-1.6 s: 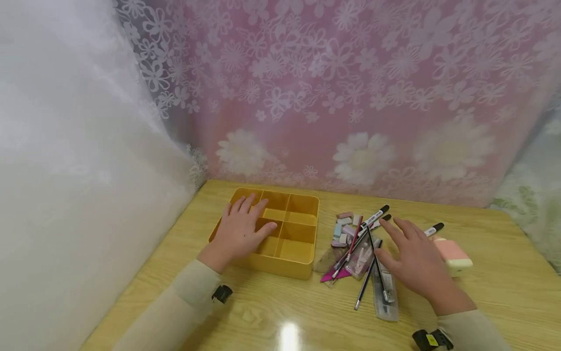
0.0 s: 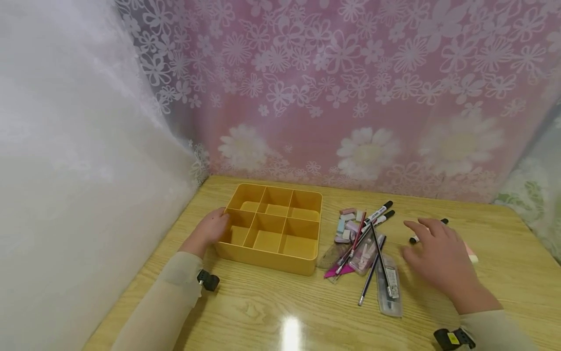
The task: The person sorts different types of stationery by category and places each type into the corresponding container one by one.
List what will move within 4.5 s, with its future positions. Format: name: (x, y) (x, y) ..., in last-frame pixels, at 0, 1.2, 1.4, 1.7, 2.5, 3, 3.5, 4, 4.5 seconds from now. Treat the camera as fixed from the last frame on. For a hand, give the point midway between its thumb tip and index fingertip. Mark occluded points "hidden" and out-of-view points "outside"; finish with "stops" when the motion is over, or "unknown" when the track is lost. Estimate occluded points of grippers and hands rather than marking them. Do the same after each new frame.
pink and cream sticky note pad: (471, 254) (440, 254) (441, 254) (443, 255) (362, 216) (293, 200) (243, 211) (230, 228) (230, 236)
right hand: (409, 235) (440, 247) (441, 249) (442, 250) (365, 210) (293, 194) (246, 199) (234, 224) (236, 233)

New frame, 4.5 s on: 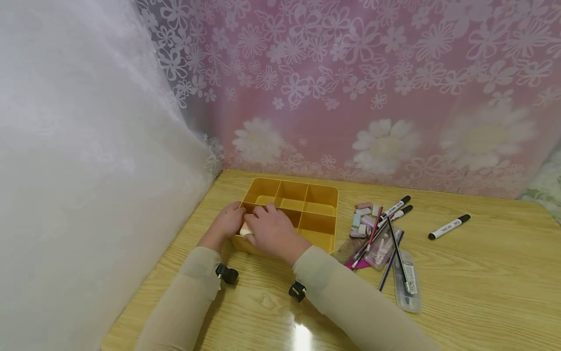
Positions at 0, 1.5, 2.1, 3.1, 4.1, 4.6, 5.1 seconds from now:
black pencil: (398, 253) hidden (398, 255) (395, 258) (339, 213) (303, 195) (297, 214)
right hand: (251, 226) (360, 198) (393, 218) (394, 235) (339, 193) (307, 173) (300, 199)

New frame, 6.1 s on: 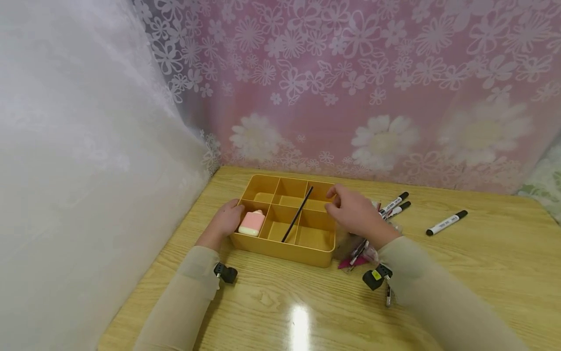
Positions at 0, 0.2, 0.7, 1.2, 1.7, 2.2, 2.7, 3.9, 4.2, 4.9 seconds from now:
dark blue striped pencil: (388, 294) (388, 294) (388, 294) (403, 273) (402, 250) (341, 209) (309, 208) (298, 213) stops
right hand: (331, 202) (354, 205) (395, 220) (394, 229) (388, 204) (342, 166) (314, 174) (312, 188) (324, 184) (395, 206)

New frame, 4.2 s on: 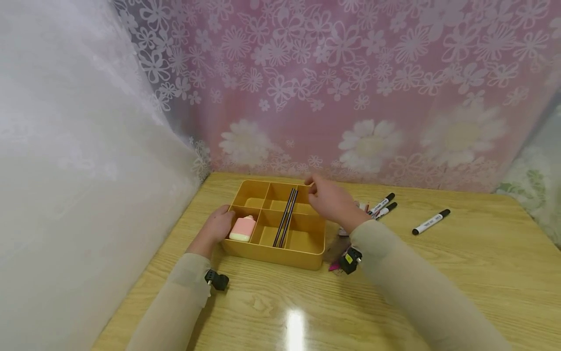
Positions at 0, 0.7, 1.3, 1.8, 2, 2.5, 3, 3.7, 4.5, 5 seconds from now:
red pencil: (361, 228) (361, 228) (361, 228) (361, 228) (360, 233) (358, 236) (359, 236) (350, 204) (287, 208) (280, 214)
right hand: (312, 188) (381, 207) (393, 223) (371, 221) (363, 220) (367, 224) (375, 225) (353, 192) (294, 193) (287, 202)

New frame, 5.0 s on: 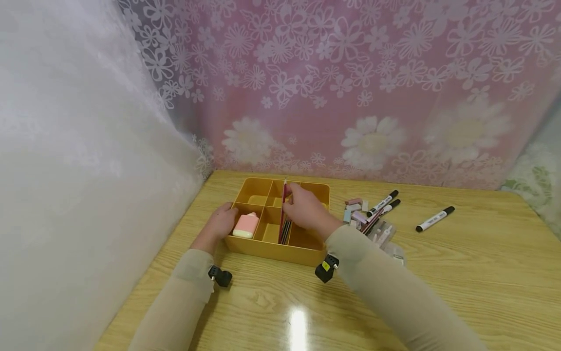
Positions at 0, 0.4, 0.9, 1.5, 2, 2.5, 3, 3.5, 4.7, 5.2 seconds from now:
red pencil: (358, 241) (358, 241) (358, 241) (358, 241) (359, 240) (362, 244) (368, 239) (340, 214) (279, 212) (282, 212)
right hand: (289, 199) (302, 198) (342, 195) (372, 209) (372, 223) (377, 226) (375, 215) (340, 193) (284, 204) (295, 191)

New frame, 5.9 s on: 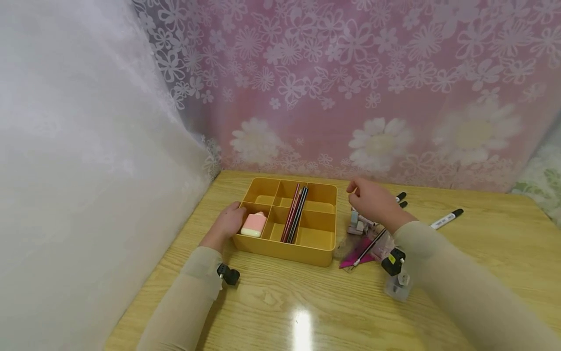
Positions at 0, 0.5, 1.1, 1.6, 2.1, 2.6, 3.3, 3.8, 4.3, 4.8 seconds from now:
black striped pencil: (369, 247) (369, 247) (373, 249) (379, 247) (382, 248) (378, 241) (381, 248) (379, 251) (369, 226) (326, 203)
right hand: (354, 195) (379, 221) (387, 236) (389, 239) (393, 244) (390, 243) (385, 237) (383, 234) (368, 200) (333, 178)

